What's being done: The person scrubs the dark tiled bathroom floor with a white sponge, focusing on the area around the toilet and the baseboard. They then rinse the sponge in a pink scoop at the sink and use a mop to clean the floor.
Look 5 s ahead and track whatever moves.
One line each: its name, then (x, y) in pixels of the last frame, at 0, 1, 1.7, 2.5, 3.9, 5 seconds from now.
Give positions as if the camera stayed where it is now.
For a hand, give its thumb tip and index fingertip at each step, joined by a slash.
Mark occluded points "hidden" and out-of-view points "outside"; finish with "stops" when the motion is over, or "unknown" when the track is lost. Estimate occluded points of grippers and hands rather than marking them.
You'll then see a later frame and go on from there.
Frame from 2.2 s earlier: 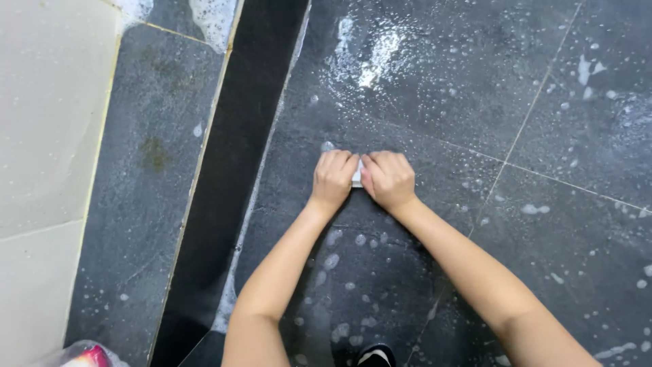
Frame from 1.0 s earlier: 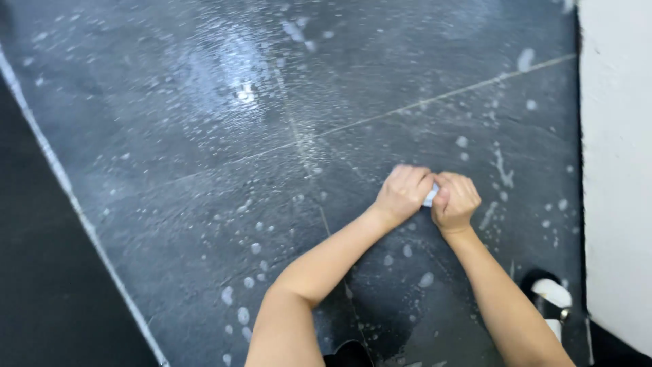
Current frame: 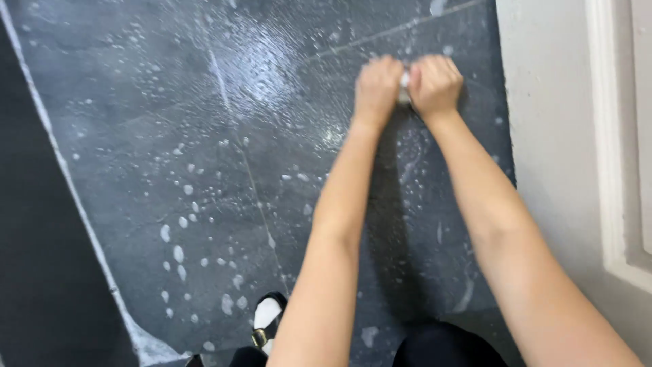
white scrub brush: (404, 85) (318, 240) (276, 251) (181, 261) (293, 210) (485, 250)
left hand: (398, 77)/(397, 76) (311, 228)/(311, 218) (274, 243)/(271, 239) (180, 253)/(175, 251) (289, 197)/(287, 188) (494, 230)/(497, 226)
right hand: (414, 65)/(416, 72) (315, 228)/(316, 221) (272, 243)/(276, 236) (180, 279)/(167, 256) (293, 226)/(284, 209) (471, 241)/(487, 244)

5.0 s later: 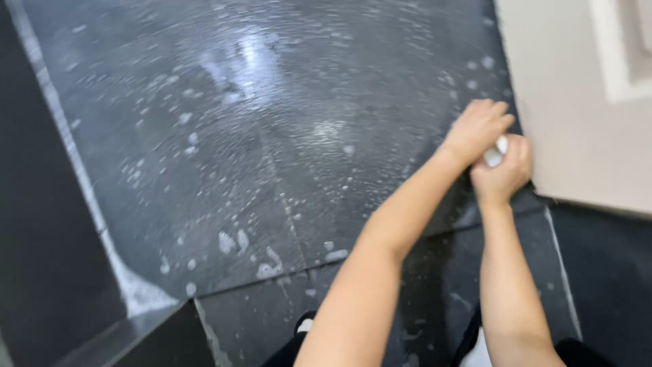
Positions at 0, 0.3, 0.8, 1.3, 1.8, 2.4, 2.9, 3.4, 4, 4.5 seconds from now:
white scrub brush: (495, 152) (389, 123) (199, 182) (100, 64) outside hidden hidden hidden outside outside
left hand: (503, 130)/(506, 125) (388, 106)/(390, 98) (187, 183)/(191, 170) (100, 80)/(84, 57) outside unknown
right hand: (479, 141)/(498, 140) (374, 128)/(387, 108) (209, 194)/(187, 171) (101, 61)/(64, 36) outside unknown

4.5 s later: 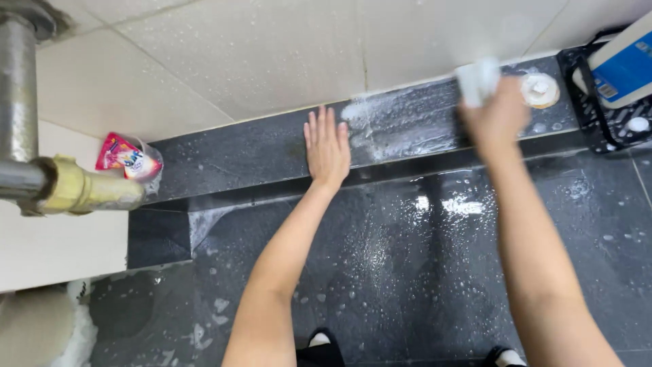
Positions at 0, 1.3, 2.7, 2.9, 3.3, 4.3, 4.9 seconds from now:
white scrub brush: (480, 82) (392, 115) (313, 132) (492, 83) (490, 104) (500, 102) (422, 90)
left hand: (344, 122)/(331, 105) (240, 160)/(224, 147) (250, 153)/(223, 142) (305, 144)/(275, 126) (404, 138)/(389, 108) (450, 124)/(428, 93) (390, 109)/(366, 94)
right hand: (463, 99)/(490, 85) (385, 136)/(409, 117) (316, 158)/(326, 128) (469, 111)/(492, 94) (485, 134)/(510, 104) (499, 124)/(513, 83) (436, 94)/(433, 65)

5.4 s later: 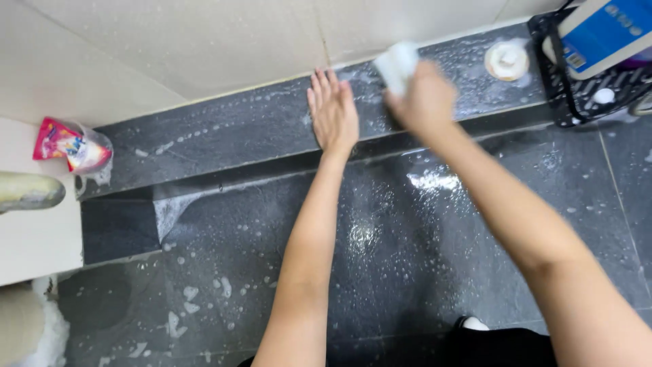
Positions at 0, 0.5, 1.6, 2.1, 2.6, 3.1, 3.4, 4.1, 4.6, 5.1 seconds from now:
white scrub brush: (399, 68) (485, 90) (315, 172) (268, 176) (250, 191) (376, 111) (402, 70) (452, 94) outside outside
black corner rack with cleaner bottles: (593, 71) (593, 71) (593, 71) (593, 71) (593, 71) (593, 71) (593, 71) (593, 71) (572, 76) (549, 93)
left hand: (344, 84)/(324, 69) (377, 100)/(357, 71) (241, 167)/(229, 138) (159, 189)/(141, 175) (184, 185)/(157, 169) (295, 155)/(276, 123) (309, 133)/(301, 104) (432, 107)/(425, 76) (600, 89)/(541, 78) (515, 124)/(504, 73)
right hand: (392, 96)/(419, 73) (468, 117)/(499, 94) (320, 175)/(292, 179) (269, 190)/(241, 188) (268, 196)/(234, 194) (387, 136)/(383, 109) (388, 94)/(419, 65) (449, 116)/(481, 75) outside outside

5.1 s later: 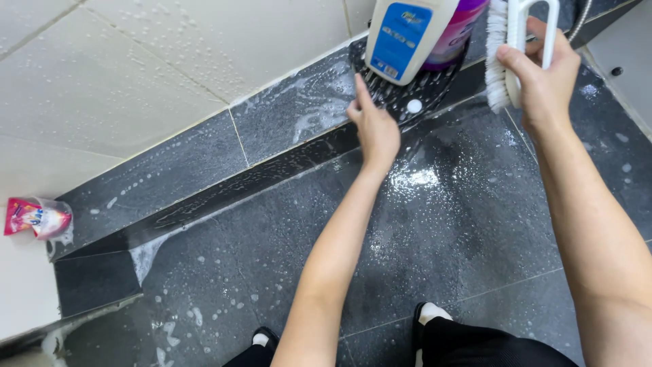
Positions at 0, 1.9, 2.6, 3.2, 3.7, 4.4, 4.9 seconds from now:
white scrub brush: (517, 49) hidden (444, 105) (488, 94) (453, 111) (390, 108) (216, 149)
black corner rack with cleaner bottles: (410, 80) (299, 111) (304, 108) stops
left hand: (378, 114)/(351, 75) (297, 94)/(240, 96) (465, 65)/(477, 35) (471, 67)/(485, 34) (474, 71)/(483, 31) (280, 211)/(277, 180) (211, 163)/(196, 142)

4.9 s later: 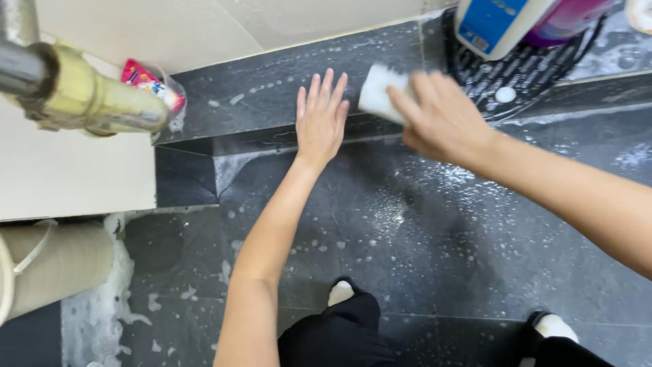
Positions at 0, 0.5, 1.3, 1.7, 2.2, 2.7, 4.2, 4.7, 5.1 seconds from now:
white scrub brush: (387, 94) (228, 86) (331, 43) (298, 74) (591, 46) outside outside outside outside
black corner rack with cleaner bottles: (514, 61) (514, 61) (514, 61) (514, 61) (514, 61) (514, 61) (514, 61) (570, 49) (587, 48)
left hand: (348, 105)/(341, 75) (226, 104)/(198, 90) (242, 94)/(212, 80) (301, 94)/(281, 67) (467, 95)/(456, 33) outside (530, 66)/(498, 45) (493, 74)/(483, 50) (516, 78)/(503, 53)
right hand: (415, 131)/(394, 91) (253, 103)/(249, 65) (334, 80)/(345, 22) (308, 103)/(314, 55) (563, 100)/(624, 2) outside outside outside outside

